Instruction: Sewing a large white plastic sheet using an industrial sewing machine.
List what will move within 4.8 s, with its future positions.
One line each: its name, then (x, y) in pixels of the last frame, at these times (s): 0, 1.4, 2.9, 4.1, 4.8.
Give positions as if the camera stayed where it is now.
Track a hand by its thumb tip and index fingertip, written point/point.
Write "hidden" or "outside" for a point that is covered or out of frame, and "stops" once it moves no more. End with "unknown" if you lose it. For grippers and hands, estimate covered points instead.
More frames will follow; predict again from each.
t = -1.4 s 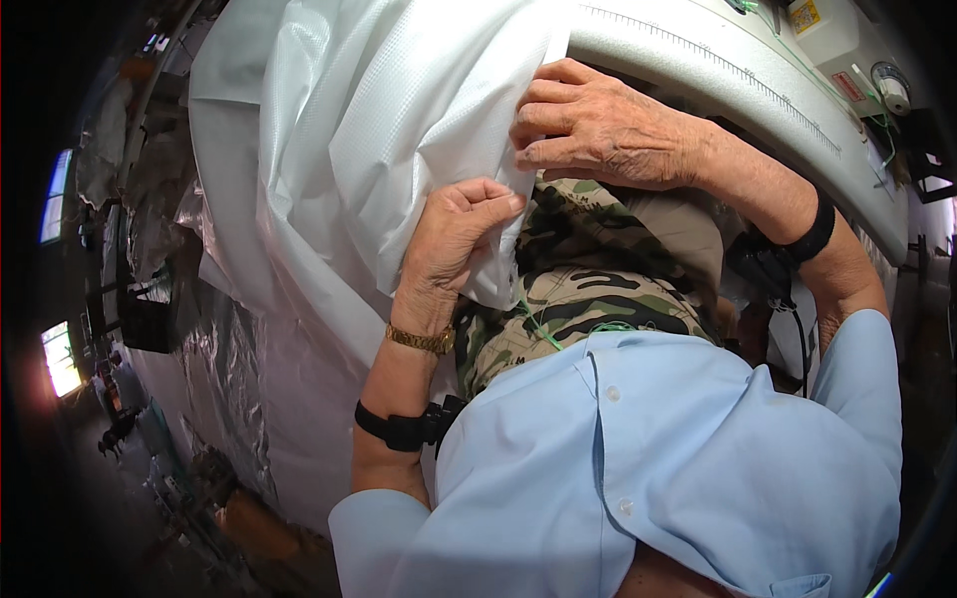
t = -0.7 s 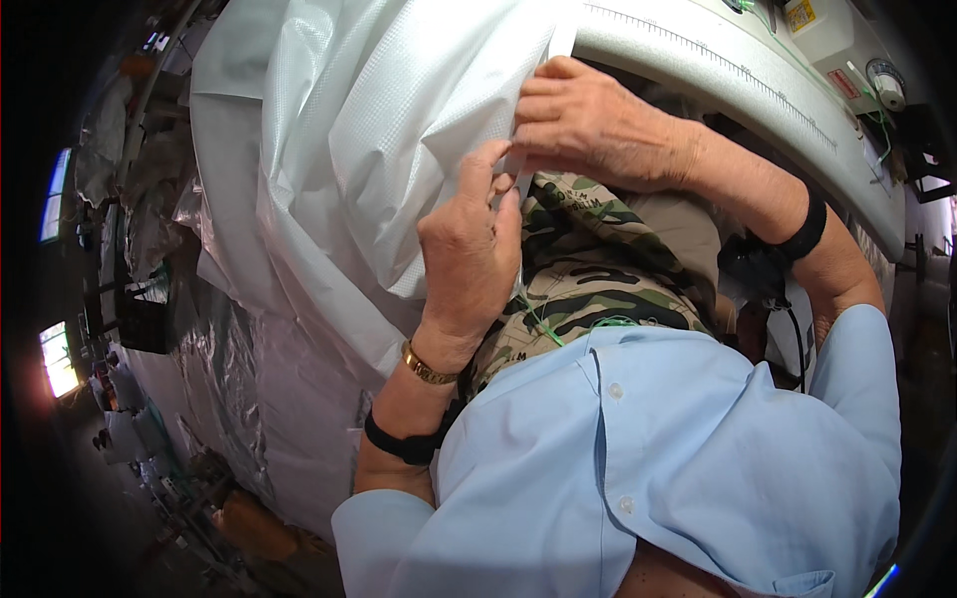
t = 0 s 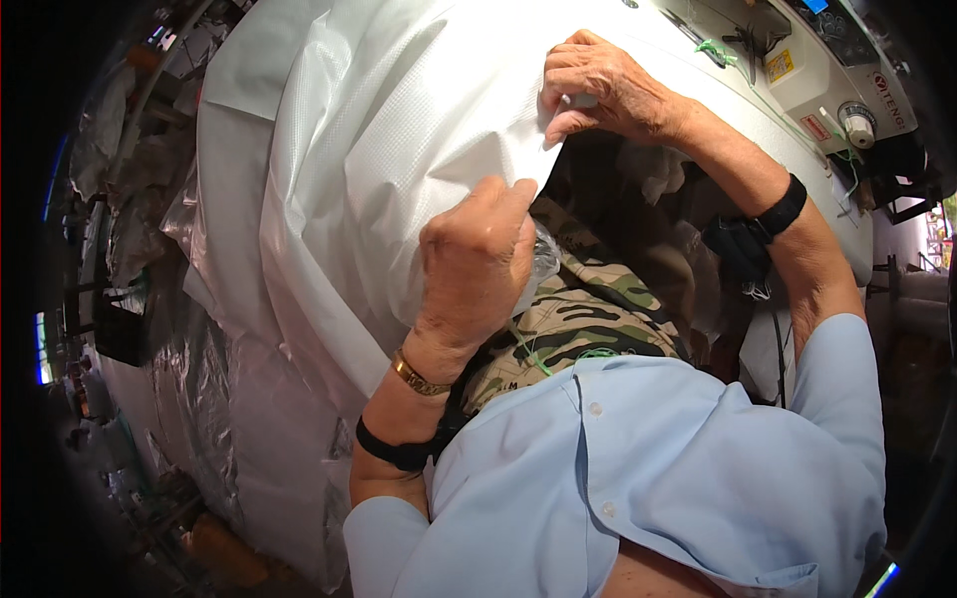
large white plastic sheet: (381, 172) (429, 26) (428, 8) (421, 64) (368, 100)
left hand: (514, 220)/(528, 186) (567, 103)/(555, 104) (565, 26)/(567, 20) (335, 39)/(306, 29) (136, 171)/(120, 165)
right hand: (551, 147)/(560, 112) (572, 69)/(586, 20) (597, 32)/(587, 24) (603, 44)/(589, 11) (648, 25)/outside

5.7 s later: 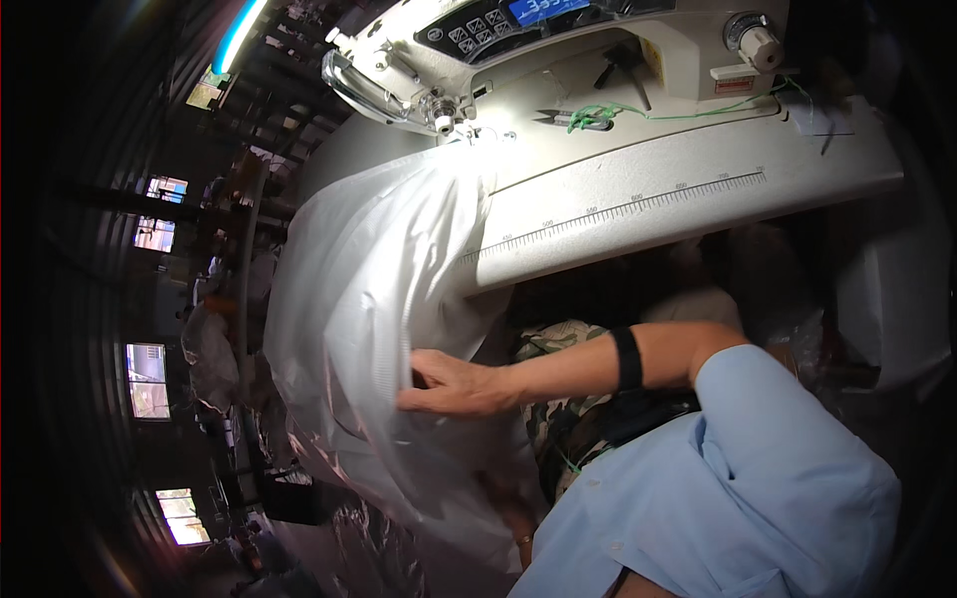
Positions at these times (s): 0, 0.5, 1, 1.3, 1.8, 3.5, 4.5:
large white plastic sheet: (392, 329) (357, 375) (363, 380) (408, 347) (412, 320) (434, 360) (422, 375)
left hand: (551, 453)/(539, 433) (322, 499)/(299, 484) (247, 516)/(233, 499) (346, 407)/(346, 396) (388, 310)/(352, 291) (503, 362)/(472, 331) (484, 387)/(485, 387)
right hand: (401, 394)/(397, 383) (436, 345)/(431, 330) (453, 423)/(444, 427) (482, 367)/(475, 361) (454, 362)/(455, 358) (620, 331)/(636, 332) (579, 332)/(592, 312)

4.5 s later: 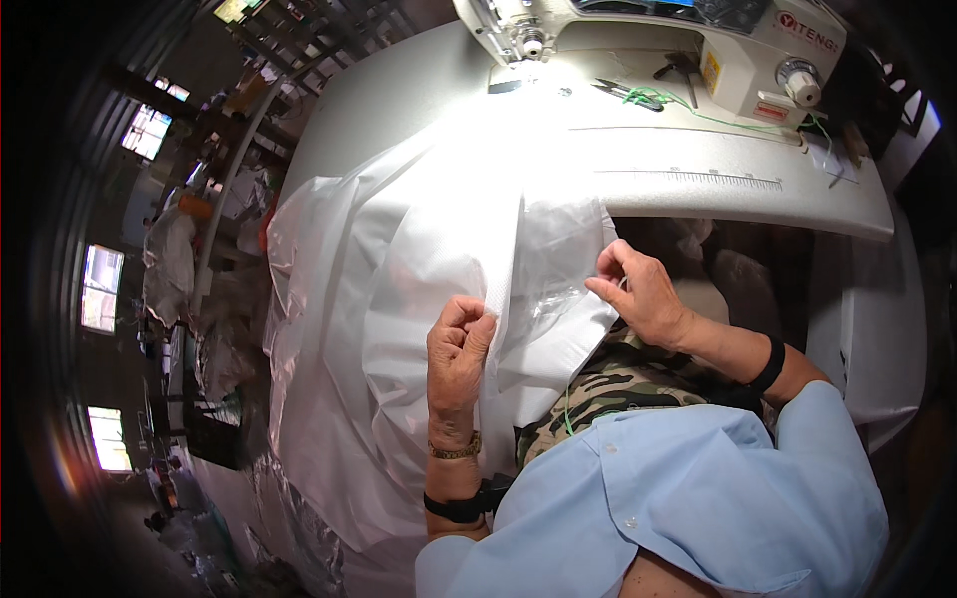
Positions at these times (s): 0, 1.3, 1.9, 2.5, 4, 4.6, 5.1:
large white plastic sheet: (419, 292) (440, 266) (431, 271) (430, 279) (402, 326) (458, 285) (425, 285)
left hand: (487, 315)/(488, 315) (523, 319)/(534, 325) (516, 308)/(519, 312) (493, 305)/(501, 312) (427, 272)/(437, 261) (433, 278)/(435, 273) (539, 310)/(535, 310)
right hand: (589, 285)/(604, 270) (530, 391)/(542, 370) (534, 294)/(544, 307) (511, 325)/(515, 338) (612, 260)/(635, 260) (639, 302)/(628, 298) (546, 348)/(557, 334)

